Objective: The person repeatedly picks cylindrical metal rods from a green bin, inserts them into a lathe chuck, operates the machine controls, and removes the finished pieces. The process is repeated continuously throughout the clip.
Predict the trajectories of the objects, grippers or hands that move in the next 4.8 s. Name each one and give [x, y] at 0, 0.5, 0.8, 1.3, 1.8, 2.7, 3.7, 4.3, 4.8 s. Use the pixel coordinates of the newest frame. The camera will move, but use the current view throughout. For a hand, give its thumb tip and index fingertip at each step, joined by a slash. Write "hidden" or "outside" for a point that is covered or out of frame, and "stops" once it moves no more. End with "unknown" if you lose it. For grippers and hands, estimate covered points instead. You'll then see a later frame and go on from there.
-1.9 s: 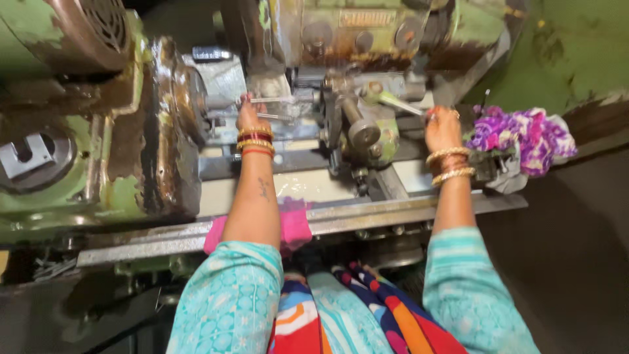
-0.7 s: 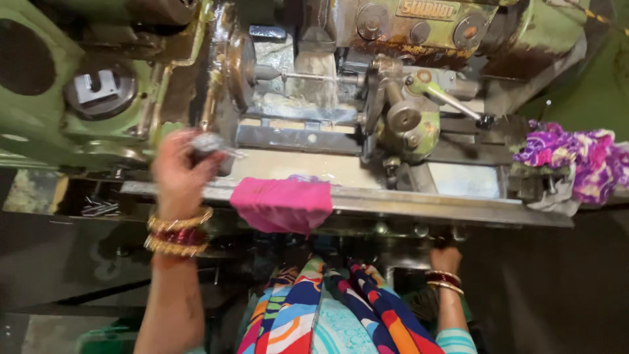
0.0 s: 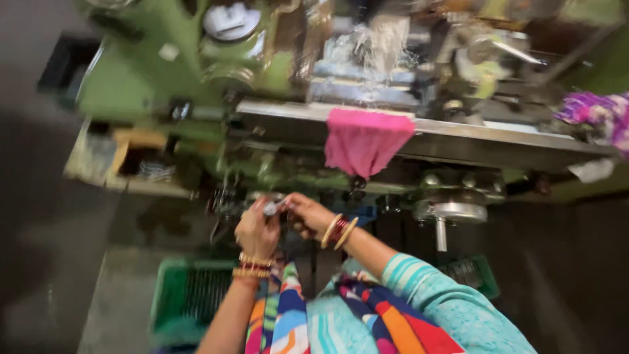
cylindrical steel rod: [265, 209] [218, 232] [269, 227] [196, 274] hidden hidden hidden hidden hidden
cylindrical steel rod: hidden hidden hidden hidden outside [167, 281] [262, 214] [238, 245] hidden
round metal driving dog clamp: [270, 207] [280, 192] [285, 183] [399, 169] [405, 164] [309, 175] [268, 207] [290, 251] [196, 285]
small metal hex key: [282, 203] [331, 191] [363, 184] [408, 174] [416, 170] [319, 183] [282, 208] hidden hidden
left hand: [274, 209]/[265, 195] [271, 223]/[266, 212] [269, 225]/[259, 226] [204, 276]/[201, 267] outside [179, 276]/[163, 276] [283, 214]/[274, 202] [302, 241]/[285, 245] [216, 258]/[210, 272]
right hand: [291, 201]/[288, 207] [284, 209]/[285, 215] [305, 185]/[302, 182] [412, 177]/[413, 178] [415, 169]/[419, 171] [318, 179]/[320, 185] [289, 201]/[286, 206] [308, 216]/[306, 238] [428, 246]/[430, 247]

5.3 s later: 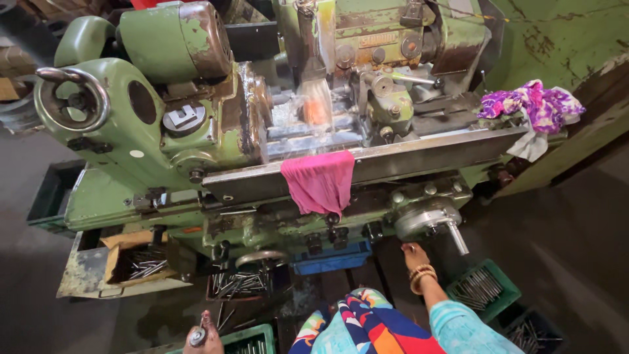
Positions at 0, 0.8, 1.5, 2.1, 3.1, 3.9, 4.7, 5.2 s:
tailstock lever with black knob: [413, 80] [413, 80] [413, 80] [413, 80] [413, 80] [410, 96] stops
round metal driving dog clamp: [198, 337] [196, 338] [239, 257] [242, 242] hidden [310, 112] stops
small metal hex key: hidden hidden [435, 117] [428, 116] [446, 79] hidden hidden hidden
left hand: [213, 313]/[210, 330] [211, 310]/[209, 328] [252, 238]/[250, 256] [255, 221]/[252, 239] [318, 84]/[318, 96] [315, 108]/[315, 111] stops
right hand: [402, 240]/[403, 241] [411, 219]/[411, 219] [427, 118]/[428, 115] [422, 117]/[424, 114] [444, 80]/[444, 72] [432, 104]/[429, 98] stops

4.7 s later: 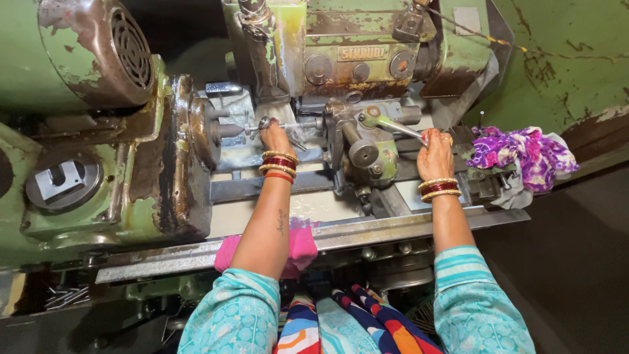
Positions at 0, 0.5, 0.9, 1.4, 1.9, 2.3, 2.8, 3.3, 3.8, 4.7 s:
cylindrical steel rod: [288, 126] [288, 126] [288, 126] [288, 126] [285, 128] [281, 144] [282, 148] [279, 143] [253, 186] [168, 327]
cylindrical steel rod: [296, 144] [294, 143] [294, 144] [295, 142] [294, 144] [279, 128] [274, 135] [280, 128] [269, 133] hidden
round metal driving dog clamp: [264, 123] [263, 124] [262, 125] [264, 123] [265, 125] [250, 123] [250, 133] [249, 130] [241, 138] hidden
round metal driving dog clamp: [248, 130] [248, 130] [248, 130] [248, 130] [245, 131] hidden hidden hidden hidden [169, 319]
left hand: [273, 119]/[274, 120] [270, 122]/[273, 121] [271, 122]/[273, 124] [272, 121]/[274, 122] [274, 119]/[277, 121] [255, 116]/[264, 123] [255, 127]/[263, 128] [250, 124]/[257, 125] [293, 165]/[284, 158] [184, 313]/[161, 313]
right hand: [428, 145]/[425, 134] [428, 148]/[425, 134] [428, 148]/[425, 135] [428, 148]/[425, 136] [427, 143]/[425, 135] [421, 151]/[423, 146] [432, 135]/[430, 133] [425, 137]/[425, 131] [536, 215]/[534, 209] [268, 287]/[266, 281]

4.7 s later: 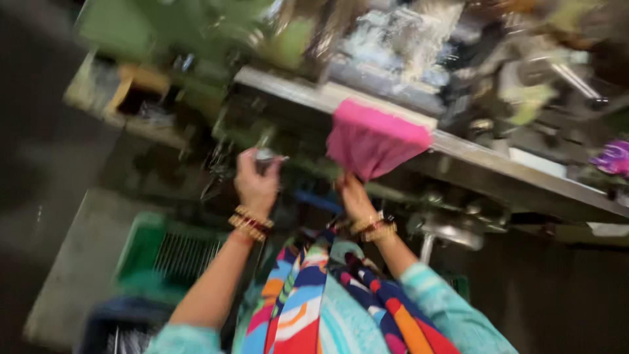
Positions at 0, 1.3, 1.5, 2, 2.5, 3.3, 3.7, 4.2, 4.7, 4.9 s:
cylindrical steel rod: [263, 160] [212, 235] [195, 245] hidden hidden hidden hidden hidden hidden hidden
cylindrical steel rod: hidden hidden hidden [134, 306] [156, 314] [240, 210] [261, 199] [256, 221] [215, 262] [220, 261]
round metal driving dog clamp: [264, 155] [325, 162] [377, 175] [399, 167] [389, 167] [285, 183] [263, 192] [261, 215] [266, 292] [277, 272]
left hand: [277, 157]/[258, 149] [224, 244]/[215, 234] [200, 247]/[202, 242] [139, 304]/[134, 301] [158, 328]/[157, 336] [246, 214]/[248, 193] [265, 207]/[264, 185] [264, 224]/[252, 212] [283, 275]/[264, 280] [290, 264]/[269, 267]
right hand: [339, 181]/[336, 176] [341, 171]/[346, 166] [395, 179]/[396, 183] [420, 175]/[417, 177] [408, 170]/[406, 175] [303, 189]/[297, 197] [282, 201]/[278, 205] [271, 207]/[269, 213] [282, 259]/[272, 268] [308, 220]/[304, 231]

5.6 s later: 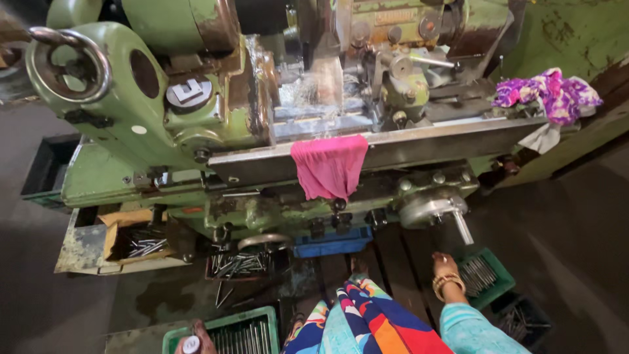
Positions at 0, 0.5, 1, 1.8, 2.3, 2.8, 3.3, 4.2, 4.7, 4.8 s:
round metal driving dog clamp: [192, 345] [206, 328] [251, 273] [276, 224] [320, 186] [327, 179] [320, 133] [314, 84] stops
small metal hex key: hidden hidden [351, 205] [360, 166] [437, 141] [440, 132] [474, 46] hidden hidden hidden
left hand: [203, 315]/[203, 332] [216, 305]/[217, 328] [261, 256]/[255, 270] [286, 210]/[277, 222] [332, 175]/[319, 184] [338, 168]/[325, 177] [324, 57]/[322, 72] [320, 82]/[322, 86] stops
right hand: [436, 247]/[434, 245] [405, 240]/[403, 240] [348, 208]/[344, 209] [360, 170]/[354, 169] [431, 142]/[429, 141] [433, 134]/[431, 133] [466, 47]/[468, 41] [452, 80]/[446, 72] stops

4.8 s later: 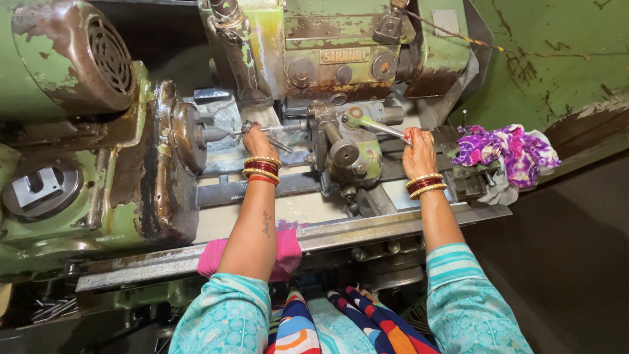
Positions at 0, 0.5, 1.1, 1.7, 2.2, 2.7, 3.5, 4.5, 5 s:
cylindrical steel rod: [272, 129] [272, 129] [272, 129] [270, 128] [274, 142] [279, 155] [269, 163] [266, 142] [260, 136]
cylindrical steel rod: [281, 146] [280, 145] [280, 148] [280, 145] [263, 131] [275, 144] [266, 150] [263, 129] [258, 121]
round metal driving dog clamp: [247, 126] [246, 128] [246, 129] [248, 126] [236, 127] [249, 137] [240, 139] [234, 133] [228, 125]
left hand: [256, 124]/[259, 127] [256, 126]/[260, 126] [255, 127]/[259, 126] [258, 124]/[259, 124] [242, 124]/[244, 125] [255, 131]/[260, 134] [245, 134]/[257, 145] [235, 126]/[244, 128] [233, 123]/[240, 124]
right hand: [412, 143]/[407, 134] [411, 143]/[406, 134] [413, 144]/[407, 134] [411, 143]/[406, 134] [405, 146]/[406, 140] [412, 140]/[409, 132] [411, 137]/[410, 131] [401, 149]/[404, 145] [404, 149]/[403, 145]

